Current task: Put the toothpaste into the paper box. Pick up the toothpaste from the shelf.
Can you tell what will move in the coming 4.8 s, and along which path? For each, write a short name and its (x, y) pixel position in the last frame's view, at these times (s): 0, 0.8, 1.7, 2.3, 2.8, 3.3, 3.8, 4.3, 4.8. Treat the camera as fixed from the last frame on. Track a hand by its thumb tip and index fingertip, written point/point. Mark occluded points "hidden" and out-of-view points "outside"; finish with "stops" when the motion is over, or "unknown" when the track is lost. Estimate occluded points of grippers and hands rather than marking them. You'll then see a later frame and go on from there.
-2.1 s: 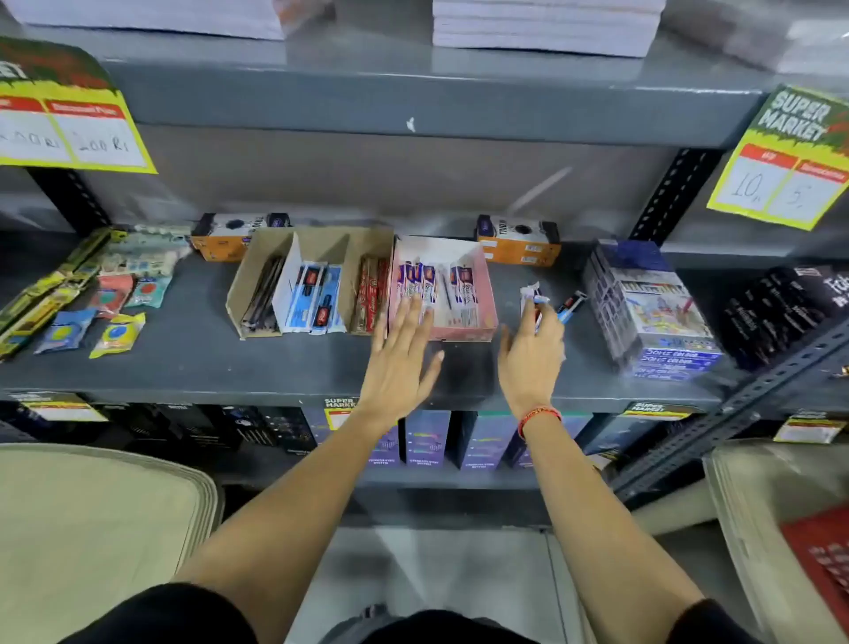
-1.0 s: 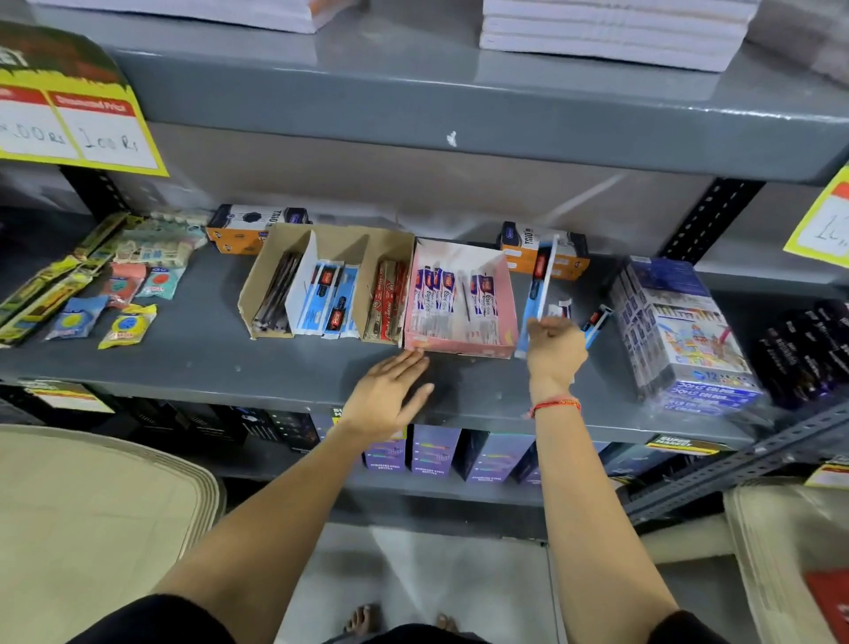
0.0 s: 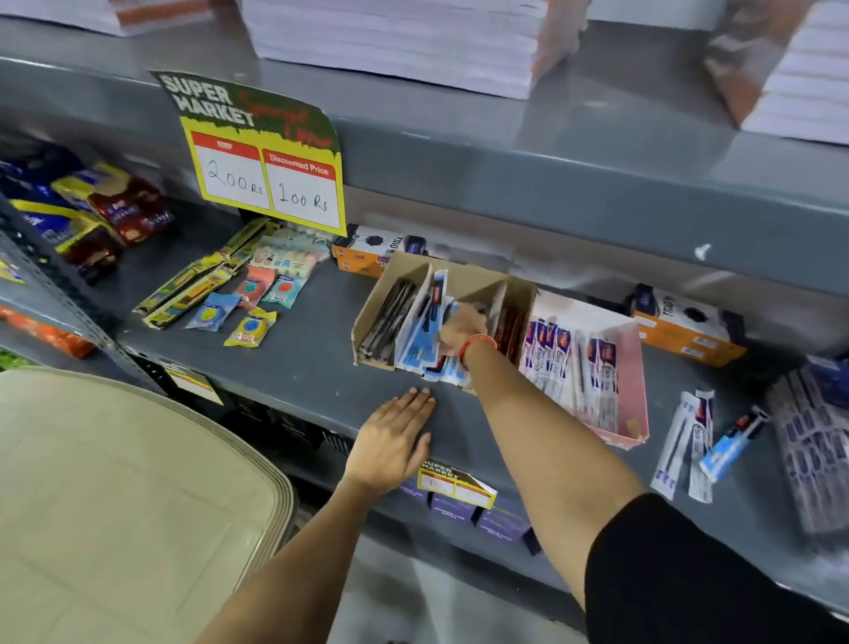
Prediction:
blue toothpaste pack: (427, 323) (420, 339) stops
white toothpaste pack: (675, 445) (675, 445) (675, 445) (675, 445) (675, 445) (698, 440) (697, 443) (658, 394) (607, 367)
right hand: (447, 334)/(446, 343) (452, 337)/(435, 333) (453, 314)/(452, 316) (444, 333)/(448, 317) (518, 310)/(515, 312) (682, 436)/(696, 441) (684, 430)/(690, 437) (651, 394)/(640, 390) (601, 384)/(591, 382)

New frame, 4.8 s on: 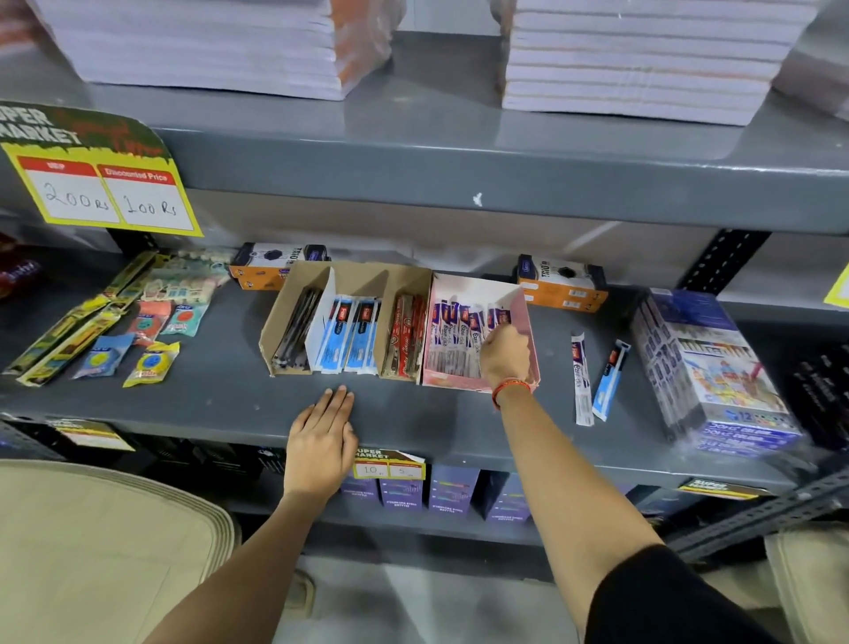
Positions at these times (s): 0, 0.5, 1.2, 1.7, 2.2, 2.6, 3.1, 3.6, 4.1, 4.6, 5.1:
white toothpaste pack: (581, 380) (581, 380) (581, 380) (581, 380) (581, 380) (581, 380) (578, 379) (567, 377) (519, 309) (481, 323) (493, 329)
right hand: (499, 344)/(492, 345) (488, 335)/(493, 335) (500, 330)/(495, 327) (482, 337)/(480, 331) (469, 346)/(471, 322) (481, 340)/(476, 317) (581, 349)/(588, 342) (574, 364)/(588, 361) (522, 317)/(525, 316) (481, 331)/(485, 330) (489, 344)/(491, 337)

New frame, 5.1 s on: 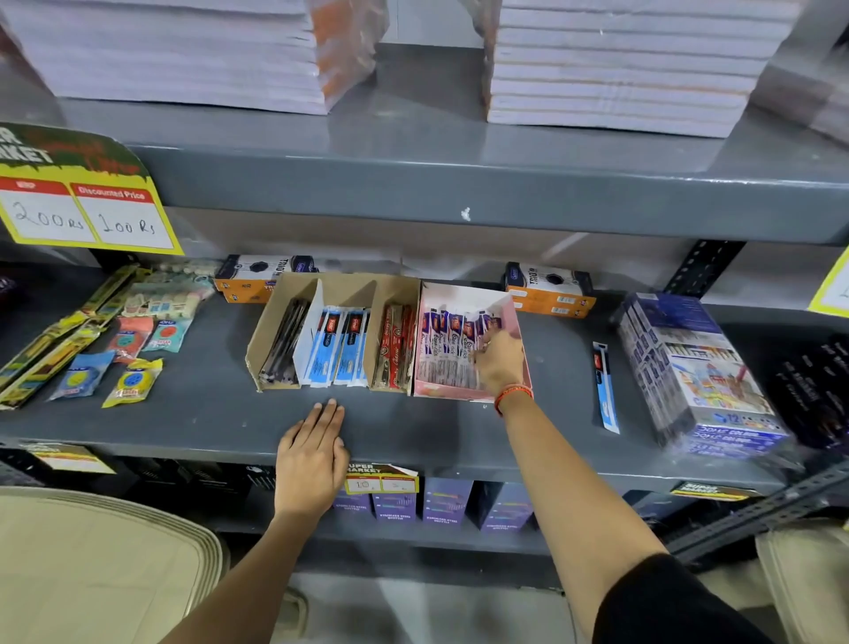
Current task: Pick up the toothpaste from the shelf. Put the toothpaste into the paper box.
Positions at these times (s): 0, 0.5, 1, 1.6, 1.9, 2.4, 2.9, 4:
blue toothpaste pack: (605, 386) (605, 386) (605, 386) (586, 371) (570, 394) (568, 375) (479, 288) (325, 341)
left hand: (337, 440)/(338, 422) (338, 439)/(338, 421) (338, 439)/(337, 420) (338, 440)/(337, 422) (338, 440)/(338, 421) (338, 441)/(337, 422) (339, 440)/(336, 422) (320, 447)/(316, 419)
right hand: (480, 353)/(481, 345) (460, 353)/(463, 335) (522, 326)/(517, 326) (579, 382)/(597, 359) (577, 377)/(588, 370) (573, 380)/(587, 381) (495, 319)/(493, 316) (336, 348)/(331, 344)

